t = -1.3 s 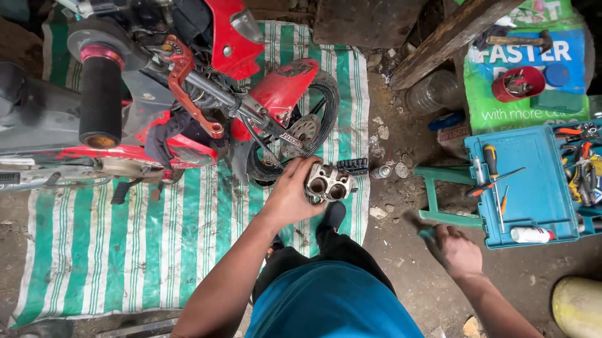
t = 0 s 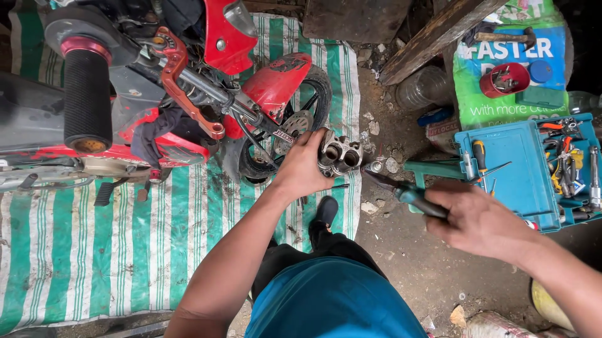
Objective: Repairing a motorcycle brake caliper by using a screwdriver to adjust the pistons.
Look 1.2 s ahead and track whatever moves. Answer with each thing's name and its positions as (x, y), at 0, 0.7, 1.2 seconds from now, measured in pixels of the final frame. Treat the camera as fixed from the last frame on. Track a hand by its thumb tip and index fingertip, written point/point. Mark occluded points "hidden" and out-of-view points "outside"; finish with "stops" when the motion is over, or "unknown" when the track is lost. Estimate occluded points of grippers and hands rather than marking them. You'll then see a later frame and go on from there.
green-handled pliers: (406, 194) (381, 177) (374, 182)
right hand: (433, 221)/(433, 222) (418, 196)/(416, 180) (412, 183)/(400, 170)

